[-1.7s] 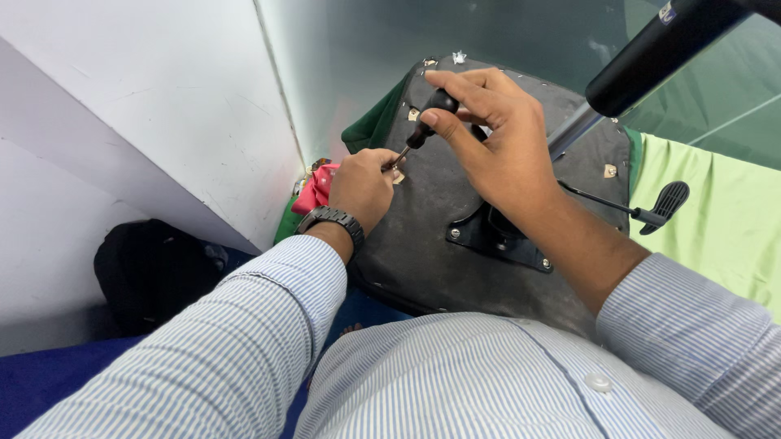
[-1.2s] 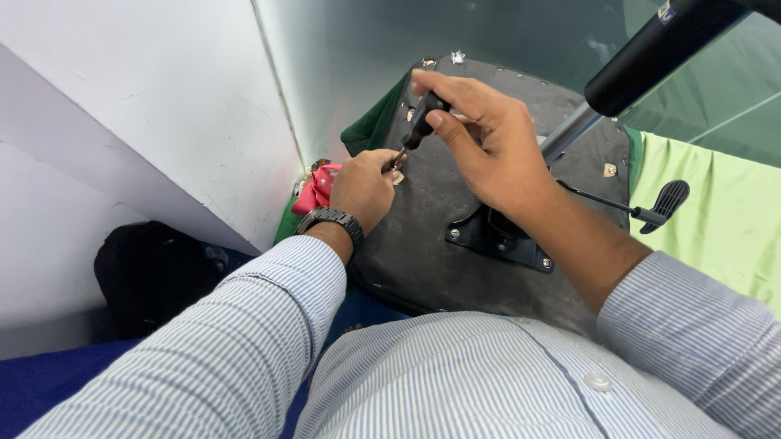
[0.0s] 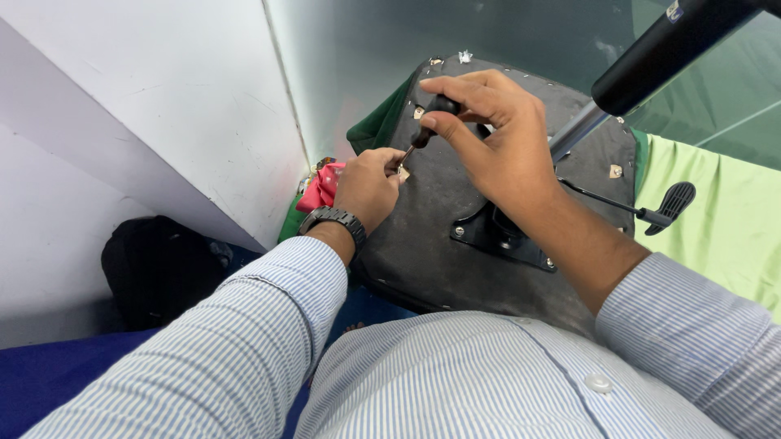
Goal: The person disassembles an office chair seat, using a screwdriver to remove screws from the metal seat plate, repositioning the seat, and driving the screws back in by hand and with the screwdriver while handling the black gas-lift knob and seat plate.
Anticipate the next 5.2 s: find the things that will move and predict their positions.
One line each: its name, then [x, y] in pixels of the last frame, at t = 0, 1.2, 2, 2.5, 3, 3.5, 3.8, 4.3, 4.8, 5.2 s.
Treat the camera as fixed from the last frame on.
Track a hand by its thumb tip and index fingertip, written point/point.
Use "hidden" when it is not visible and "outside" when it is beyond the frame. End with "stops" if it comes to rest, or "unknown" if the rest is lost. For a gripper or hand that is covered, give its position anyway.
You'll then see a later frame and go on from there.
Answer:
black-handled screwdriver: [428, 127] [433, 110] [437, 113] [439, 110] [443, 107] [448, 109] [448, 108] [446, 104] [450, 106] [453, 110]
left hand: [403, 174]/[407, 158] [439, 122]/[439, 80] [457, 133]/[449, 65] [460, 129]/[446, 43] [458, 131]/[446, 41] [464, 131]/[447, 32] [450, 114]/[445, 36] [453, 119]/[446, 36] [453, 122]/[457, 91] [451, 125]/[457, 79]
right hand: [424, 115]/[422, 78] [444, 116]/[437, 67] [432, 120]/[446, 88] [441, 112]/[445, 79] [440, 116]/[452, 79] [443, 115]/[454, 82] [440, 115]/[444, 61] [452, 116]/[452, 71] [448, 117]/[449, 72] [433, 121]/[459, 94]

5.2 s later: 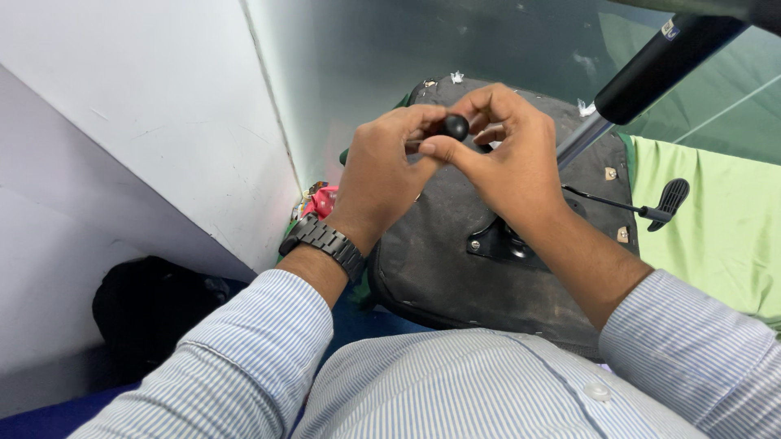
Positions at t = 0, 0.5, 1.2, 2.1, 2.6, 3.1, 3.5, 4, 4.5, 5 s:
black-handled screwdriver: [449, 132] [442, 129] [437, 129] [446, 131] [447, 132] [447, 140] [429, 142] [419, 142] [421, 133] [425, 132]
left hand: [448, 147]/[452, 103] [448, 146]/[445, 111] [441, 140]/[444, 107] [447, 145]/[447, 114] [453, 149]/[446, 99] [444, 155]/[439, 99] [445, 161]/[424, 73] [430, 154]/[412, 72] [442, 141]/[423, 66] [417, 144]/[417, 104]
right hand: [431, 143]/[454, 116] [431, 139]/[461, 113] [449, 133]/[446, 99] [433, 135]/[463, 117] [432, 138]/[463, 118] [425, 149]/[458, 127] [429, 151]/[430, 117] [419, 152]/[422, 120] [421, 141]/[422, 114] [429, 138]/[425, 103]

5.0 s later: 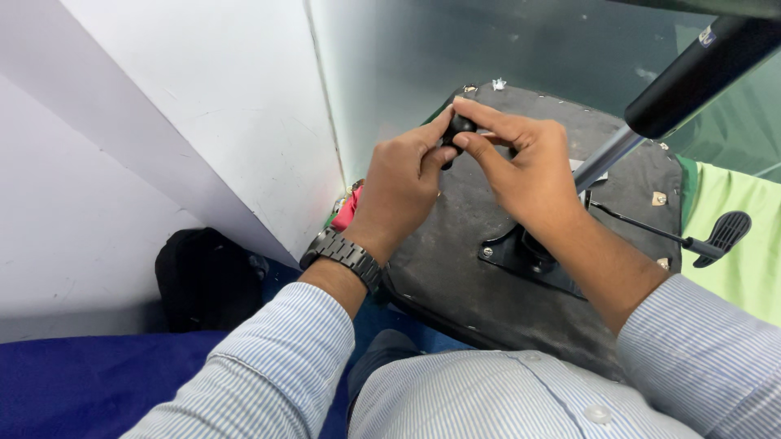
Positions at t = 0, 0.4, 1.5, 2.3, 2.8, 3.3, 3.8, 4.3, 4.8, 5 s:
left hand: [448, 145]/[452, 105] [446, 141]/[446, 94] [445, 146]/[434, 72] [459, 153]/[449, 91] [466, 152]/[447, 112] [467, 154]/[455, 99] [451, 149]/[436, 79] [455, 147]/[445, 94] [446, 152]/[438, 82] [462, 157]/[451, 80]
right hand: [461, 140]/[460, 105] [444, 147]/[452, 106] [453, 145]/[452, 106] [443, 150]/[470, 127] [447, 149]/[475, 128] [453, 146]/[456, 115] [454, 140]/[451, 108] [458, 145]/[457, 106] [451, 146]/[453, 101] [445, 148]/[456, 114]

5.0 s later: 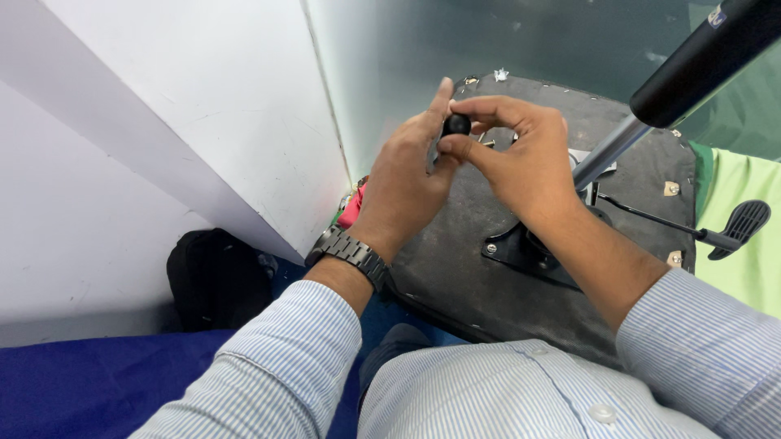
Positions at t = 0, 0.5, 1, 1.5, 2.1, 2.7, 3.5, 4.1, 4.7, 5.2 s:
left hand: [461, 152]/[445, 74] [440, 139]/[426, 64] [453, 143]/[447, 77] [458, 151]/[439, 79] [464, 141]/[459, 78] [463, 138]/[451, 72] [468, 152]/[459, 85] [462, 153]/[452, 86] [462, 140]/[439, 62] [457, 143]/[445, 67]
right hand: [443, 144]/[453, 109] [454, 132]/[451, 95] [458, 142]/[455, 104] [435, 153]/[462, 115] [448, 141]/[460, 110] [448, 145]/[459, 91] [445, 147]/[473, 122] [447, 148]/[470, 122] [454, 138]/[456, 97] [444, 147]/[457, 97]

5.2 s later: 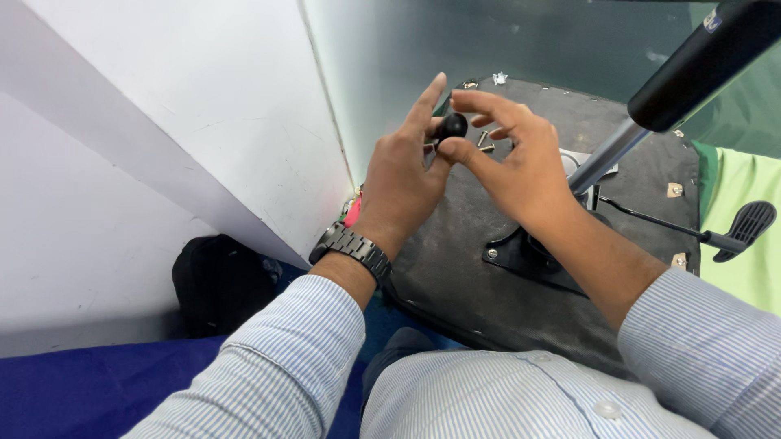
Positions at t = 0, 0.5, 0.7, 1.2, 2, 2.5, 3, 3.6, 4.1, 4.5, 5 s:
black-handled screwdriver: [450, 130] [450, 131] [447, 134] [452, 135] [452, 131] [458, 139] [471, 143] [464, 157] [470, 159] [554, 229] [691, 371]
black office chair seat with gas lift: [542, 219] [542, 219] [542, 219] [542, 219] [542, 219] [542, 219] [542, 219] [542, 219] [542, 219] [543, 198] [541, 199]
left hand: [455, 145]/[441, 69] [453, 146]/[450, 97] [459, 153]/[442, 93] [462, 149]/[413, 62] [461, 144]/[446, 80] [457, 151]/[443, 91] [464, 164]/[461, 108] [461, 170]/[448, 95] [471, 169]/[463, 94] [442, 209]/[418, 173] [424, 222]/[393, 233]
right hand: [441, 149]/[453, 99] [450, 146]/[455, 99] [453, 142]/[454, 109] [441, 150]/[444, 114] [444, 155]/[459, 107] [446, 159]/[458, 103] [449, 157]/[462, 116] [446, 174]/[449, 127] [457, 170]/[462, 136] [614, 155]/[593, 142] [665, 292]/[693, 290]

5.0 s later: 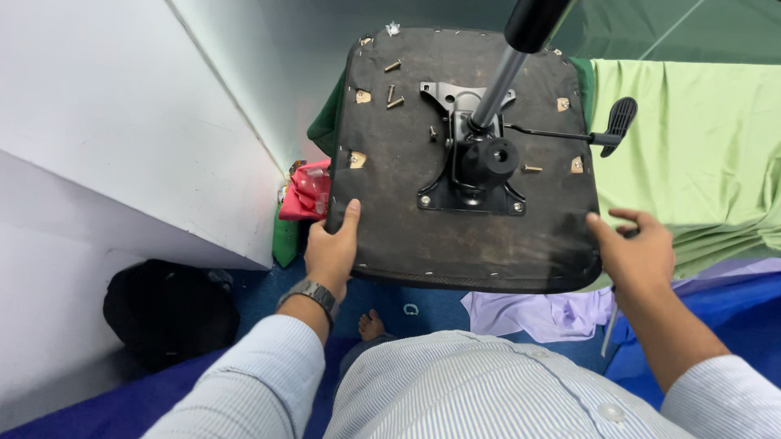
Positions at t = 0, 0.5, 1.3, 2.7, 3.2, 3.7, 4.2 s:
black-handled screwdriver: [620, 287] [580, 311] [584, 281] [468, 223] [473, 202] [455, 187] [432, 175]
black office chair seat with gas lift: [464, 159] [454, 155] [478, 155] [506, 143] stops
long metal screw: [395, 102] [395, 102] [395, 102] [395, 102] [395, 102] [399, 100] [360, 76]
left hand: [356, 205]/[329, 221] [320, 187]/[315, 208] [374, 233]/[372, 263] [393, 159]/[391, 162] [387, 135]/[389, 138] [389, 143]/[391, 125] [381, 136]/[388, 123]
right hand: [590, 221]/[613, 213] [566, 245]/[568, 240] [586, 225]/[622, 217] [438, 163]/[445, 155] [444, 151]/[453, 136] [425, 142]/[437, 126] [405, 129]/[411, 126]

